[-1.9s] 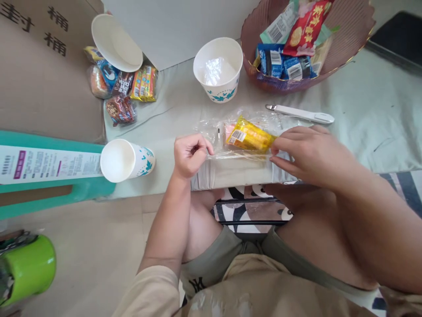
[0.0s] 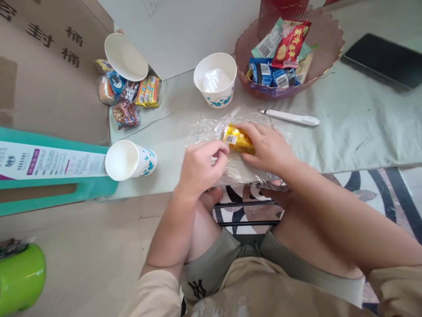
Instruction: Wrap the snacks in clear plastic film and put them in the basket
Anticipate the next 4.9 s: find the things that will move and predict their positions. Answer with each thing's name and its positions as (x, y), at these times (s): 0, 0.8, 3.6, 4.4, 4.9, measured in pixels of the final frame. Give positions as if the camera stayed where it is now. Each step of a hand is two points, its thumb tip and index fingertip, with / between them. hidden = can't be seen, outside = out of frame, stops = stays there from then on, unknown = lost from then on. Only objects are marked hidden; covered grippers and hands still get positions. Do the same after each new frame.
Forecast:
yellow and pink snack packets: (239, 139) (242, 141) (279, 66) stops
clear plastic film sheet: (236, 157) (232, 149) (242, 145) (248, 147) (254, 146)
left hand: (215, 149)/(222, 153) (225, 141)/(221, 145) (230, 146)/(230, 142) (223, 173)/(223, 154) (227, 162)/(227, 167)
right hand: (245, 152)/(235, 128) (241, 153)/(238, 130) (350, 87)/(359, 65) (289, 150)/(295, 156) (316, 144)/(306, 139)

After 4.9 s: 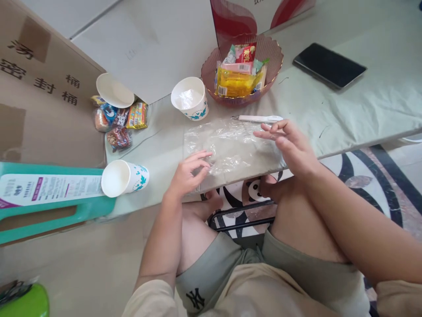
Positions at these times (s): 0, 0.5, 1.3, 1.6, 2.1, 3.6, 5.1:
clear plastic film sheet: (229, 150) (218, 152) (221, 152) (223, 150) (223, 156) (198, 146) (211, 138)
left hand: (207, 167)/(210, 172) (172, 161)/(169, 173) (173, 159)/(172, 165) (177, 154)/(175, 158) (186, 162)/(184, 163) (157, 135)/(172, 136) (182, 125)/(193, 140)
right hand: (269, 139)/(267, 136) (254, 156)/(257, 159) (268, 138)/(270, 151) (264, 132)/(263, 131) (258, 141)/(259, 137) (208, 146)/(213, 147) (219, 139)/(213, 130)

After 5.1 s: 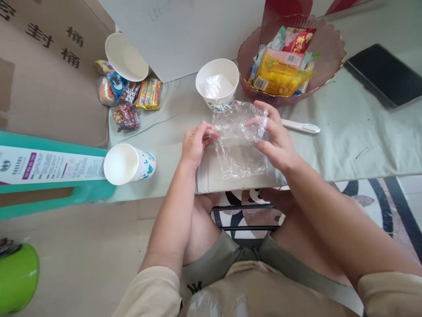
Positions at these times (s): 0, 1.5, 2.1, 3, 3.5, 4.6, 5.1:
clear plastic film sheet: (239, 137) (234, 140) (237, 143) (241, 144) (238, 135) hidden (212, 83)
left hand: (206, 116)/(214, 135) (229, 145)/(230, 140) (213, 134)/(216, 140) (249, 144)/(244, 131) (247, 142)/(233, 126) (214, 82)/(224, 75) (205, 58)/(213, 59)
right hand: (250, 141)/(243, 128) (245, 137)/(248, 135) (256, 126)/(252, 133) (244, 143)/(250, 141) (243, 141)/(247, 127) (240, 118)/(246, 124) (227, 119)/(229, 124)

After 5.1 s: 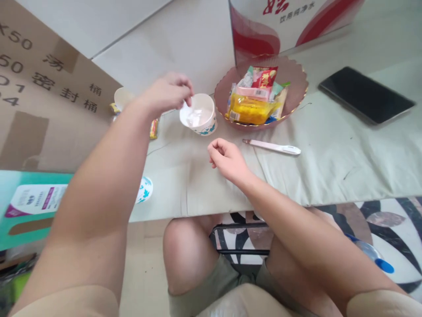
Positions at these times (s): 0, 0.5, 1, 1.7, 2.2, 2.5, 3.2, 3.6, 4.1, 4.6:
brown snack packets: hidden hidden (101, 148) (223, 160) (208, 152) (214, 156) (214, 154) (217, 156) (226, 167) (225, 169)
clear plastic film sheet: hidden hidden (103, 149) (223, 160) (210, 150) (216, 154) (215, 152) (218, 154) (220, 165) (220, 168)
white utility knife: (272, 146) (272, 146) (272, 146) (272, 146) (258, 150) (233, 166) (256, 167) (259, 157) (265, 156) (265, 156)
right hand: (208, 149)/(210, 154) (197, 168)/(200, 171) (197, 167)/(201, 166) (230, 151)/(231, 148) (250, 151)/(252, 149) (225, 163)/(232, 175) (249, 168)/(254, 175) (257, 156)/(253, 149) (239, 169)/(230, 145) (246, 160)/(236, 156)

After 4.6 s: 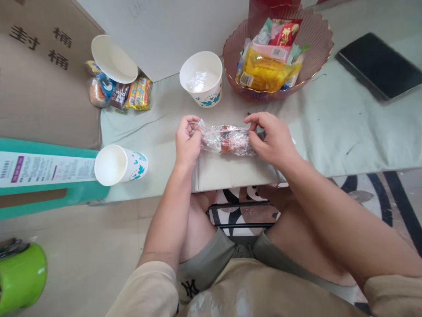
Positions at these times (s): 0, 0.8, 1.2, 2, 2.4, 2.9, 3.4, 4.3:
brown snack packets: (231, 140) (226, 138) (221, 132) (223, 130) (217, 132) (217, 128) (300, 37) (314, 54)
clear plastic film sheet: (226, 139) (226, 137) (231, 126) (222, 158) (215, 157) (216, 145) (231, 137) (223, 155)
left hand: (199, 131)/(197, 122) (203, 134)/(204, 126) (194, 128)/(197, 130) (201, 153)/(203, 154) (196, 122)/(197, 128) (192, 123)/(189, 129) (192, 118)/(187, 128) (197, 126)/(197, 131)
right hand: (253, 132)/(241, 128) (246, 139)/(240, 124) (270, 123)/(262, 124) (236, 145)/(226, 143) (224, 141)/(209, 119) (222, 136)/(211, 122) (310, 67)/(326, 22) (231, 173)/(212, 161)

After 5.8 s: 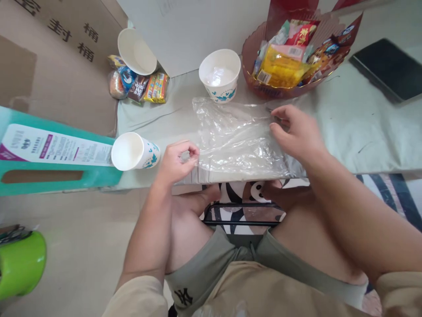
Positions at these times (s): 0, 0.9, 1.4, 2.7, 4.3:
clear plastic film sheet: (237, 139) (229, 126) (224, 126) (232, 139) hidden
left hand: (198, 157)/(197, 160) (187, 151)/(185, 155) (182, 133)/(185, 139) (194, 137)/(187, 134) unknown
right hand: (271, 126)/(267, 116) (279, 127)/(282, 132) (271, 118)/(270, 122) (272, 138)/(274, 116) (239, 143)/(228, 138)

